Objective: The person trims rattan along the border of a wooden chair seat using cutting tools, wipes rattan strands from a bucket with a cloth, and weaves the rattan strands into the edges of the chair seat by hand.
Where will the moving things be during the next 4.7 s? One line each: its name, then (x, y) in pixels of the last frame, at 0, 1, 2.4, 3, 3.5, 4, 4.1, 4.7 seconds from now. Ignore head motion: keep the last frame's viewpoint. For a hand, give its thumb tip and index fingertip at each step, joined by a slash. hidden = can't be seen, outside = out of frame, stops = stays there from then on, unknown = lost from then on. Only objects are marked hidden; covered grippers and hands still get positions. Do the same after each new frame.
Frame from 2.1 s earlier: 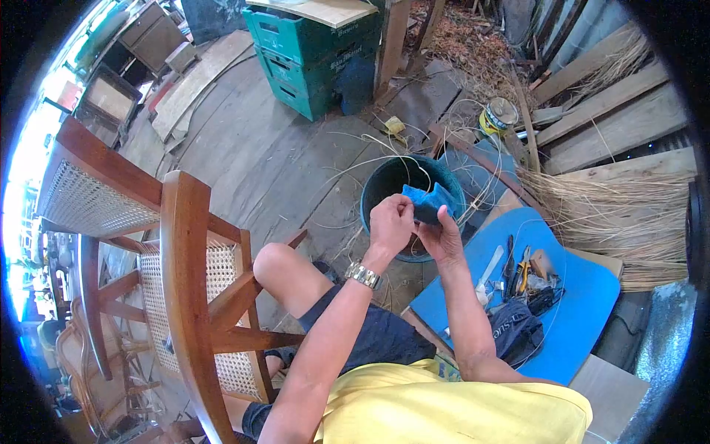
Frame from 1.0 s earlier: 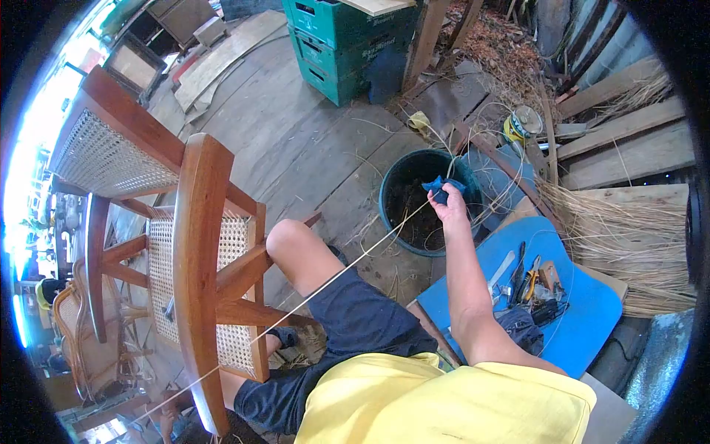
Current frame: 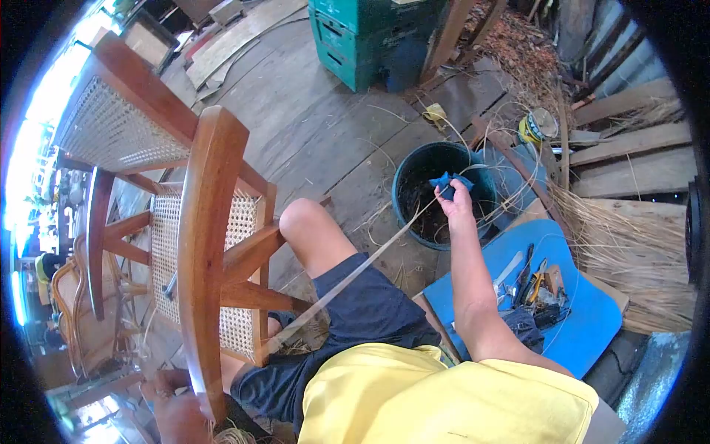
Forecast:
long rattan strand: (372, 259) hidden (255, 284) (303, 340) (275, 301) (263, 316) (260, 314) hidden
left hand: (249, 410)/(248, 397) (118, 359)/(117, 349) (215, 317)/(221, 314) (263, 333)/(271, 327) (250, 322)/(260, 322) (247, 332)/(259, 329) (246, 326)/(259, 325) (271, 326)/(277, 318)
right hand: (450, 179)/(451, 176) (428, 155)/(438, 139) (386, 20)/(380, 4) (302, 321)/(301, 307) (356, 60)/(351, 49) (297, 291)/(293, 282) (287, 291)/(283, 282) (284, 326)/(285, 317)

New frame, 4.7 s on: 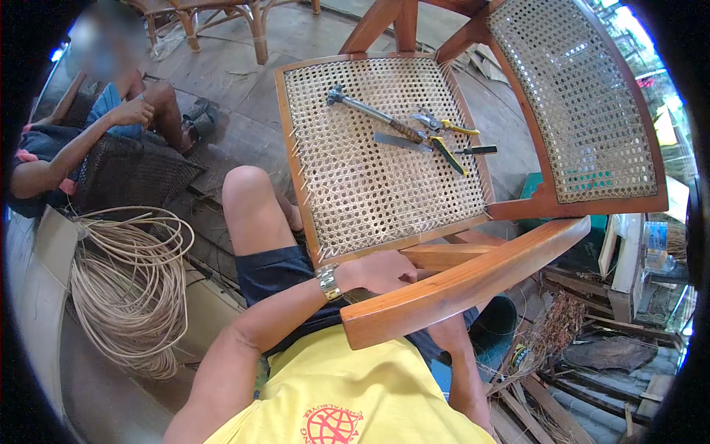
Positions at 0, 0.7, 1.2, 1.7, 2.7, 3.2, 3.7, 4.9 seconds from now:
long rattan strand: hidden hidden hidden (486, 225) (448, 218) stops
small steel knife: (399, 143) (399, 143) (405, 144) (415, 172) (433, 211) (433, 221) stops
left hand: (415, 288)/(410, 281) (391, 149)/(389, 136) (386, 148)/(384, 140) (412, 194)/(415, 192) (433, 208)/(424, 216) (434, 223)/(424, 227) (435, 227)/(425, 231) (437, 230)/(427, 231)
right hand: (426, 303)/(424, 294) (579, 269)/(579, 260) (489, 257)/(490, 254) (493, 228)/(492, 228) (456, 219)/(459, 216) (459, 220)/(462, 220) (456, 218)/(458, 218) (455, 218)/(456, 216)

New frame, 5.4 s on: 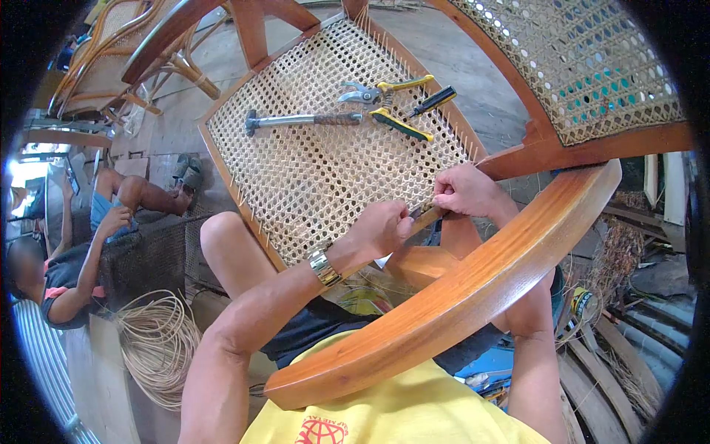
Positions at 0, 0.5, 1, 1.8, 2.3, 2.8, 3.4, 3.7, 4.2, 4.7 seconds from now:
long rattan strand: (426, 204) (424, 205) (427, 203) (421, 206) (424, 207) (424, 207) (420, 208) (420, 208) (424, 202) (397, 182)
small steel knife: (414, 215) (410, 216) (418, 216) (405, 218) (406, 219) (402, 221) (397, 225) (396, 220) (418, 205) (361, 171)
left hand: (409, 221)/(404, 224) (406, 227)/(397, 225) (405, 216)/(400, 214) (404, 221)/(397, 218) (405, 223)/(396, 218) (406, 219)/(393, 217) (407, 216)/(397, 217) (396, 221)/(386, 226) (415, 209)/(405, 211) (373, 188)/(348, 192)
right hand: (439, 201)/(442, 197) (433, 200)/(436, 196) (437, 198)/(437, 195) (434, 200)/(438, 194) (439, 200)/(440, 195) (437, 201)/(438, 195) (435, 206)/(437, 200) (437, 206)/(439, 200) (434, 202)/(434, 196) (412, 185)/(412, 184)

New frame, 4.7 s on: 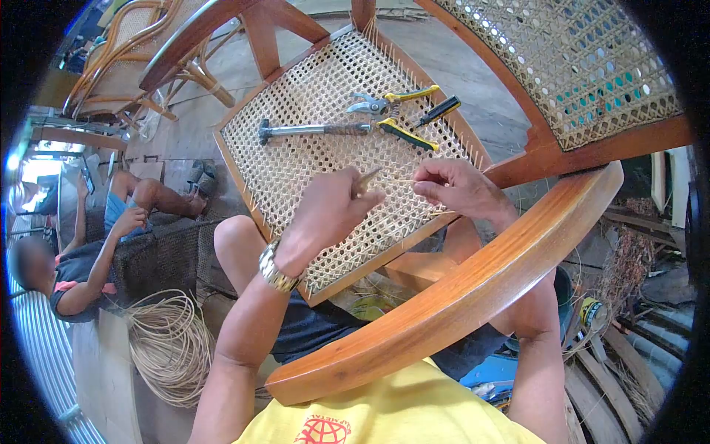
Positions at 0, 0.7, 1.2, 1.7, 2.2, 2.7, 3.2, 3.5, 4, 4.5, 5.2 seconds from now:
long rattan strand: (402, 190) (418, 210) (430, 210) (429, 212) (430, 209) (430, 210) (435, 208) (428, 212) stops
small steel knife: (367, 179) (399, 218) (405, 218) stops
left hand: (378, 195)/(354, 199) (390, 221)/(381, 224) (408, 215)/(394, 219) (403, 222)/(395, 219) (405, 224)/(395, 219) (408, 220)/(396, 221) stops
right hand: (417, 193)/(417, 192) (435, 207)/(441, 201) (443, 197)/(446, 196) (442, 200)/(448, 196) (447, 199)/(450, 198) (445, 195)/(449, 193) (452, 193)/(455, 191) (442, 198)/(444, 197) stops

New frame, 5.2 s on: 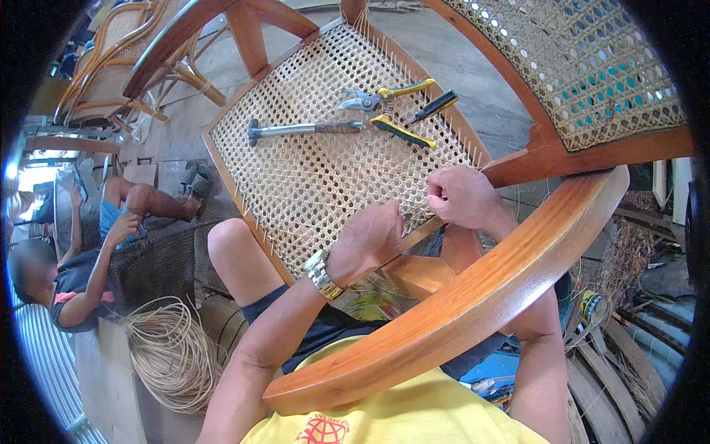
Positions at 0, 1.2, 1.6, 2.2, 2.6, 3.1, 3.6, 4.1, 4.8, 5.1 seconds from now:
right hand: (435, 196)/(441, 195) (431, 198)/(438, 195) (432, 199)/(439, 196) (432, 199)/(439, 195) (432, 199)/(439, 196) (430, 198)/(439, 195) (430, 198)/(440, 196) (430, 195)/(439, 193) (421, 200)/(431, 198) (433, 205)/(442, 198)

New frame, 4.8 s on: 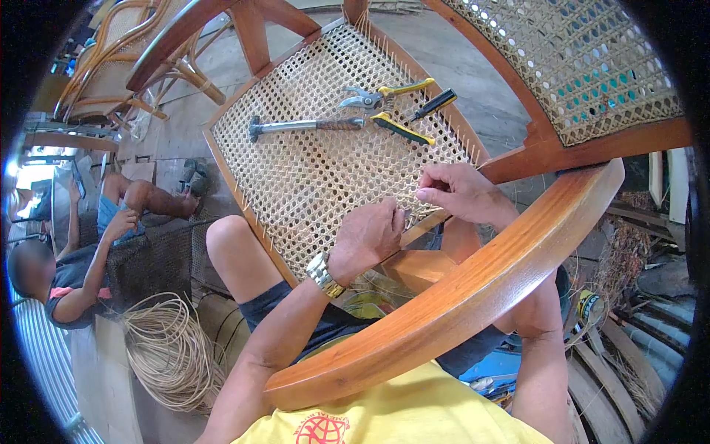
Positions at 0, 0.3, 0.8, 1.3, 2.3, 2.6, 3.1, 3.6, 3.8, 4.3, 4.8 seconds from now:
long rattan strand: (414, 201) (418, 205) (417, 205) (404, 212) (379, 209) (385, 214) (401, 212) (396, 214) (396, 217) (395, 212) (372, 209)
small steel knife: (403, 212) (401, 212) (400, 213) (398, 215) (320, 219) (315, 225) (361, 230) (353, 232) (358, 228) (353, 231) (317, 217)
left hand: (402, 214)/(389, 219) (401, 218)/(390, 221) (403, 214)/(393, 213) (402, 215)/(392, 220) (339, 214)/(322, 225) (336, 221)/(324, 231) (370, 232)/(366, 231) (363, 231)/(357, 232) (367, 232)/(359, 233) (366, 229)/(357, 230) (331, 213)/(327, 222)
right hand: (421, 195)/(431, 194) (433, 200)/(441, 194) (431, 199)/(435, 198) (421, 206)/(428, 202) (426, 209)/(426, 205) (429, 208)/(433, 204) (437, 192)/(438, 189) (429, 193)/(436, 188) (421, 208)/(426, 197) (429, 199)/(426, 192) (425, 206)/(419, 202)

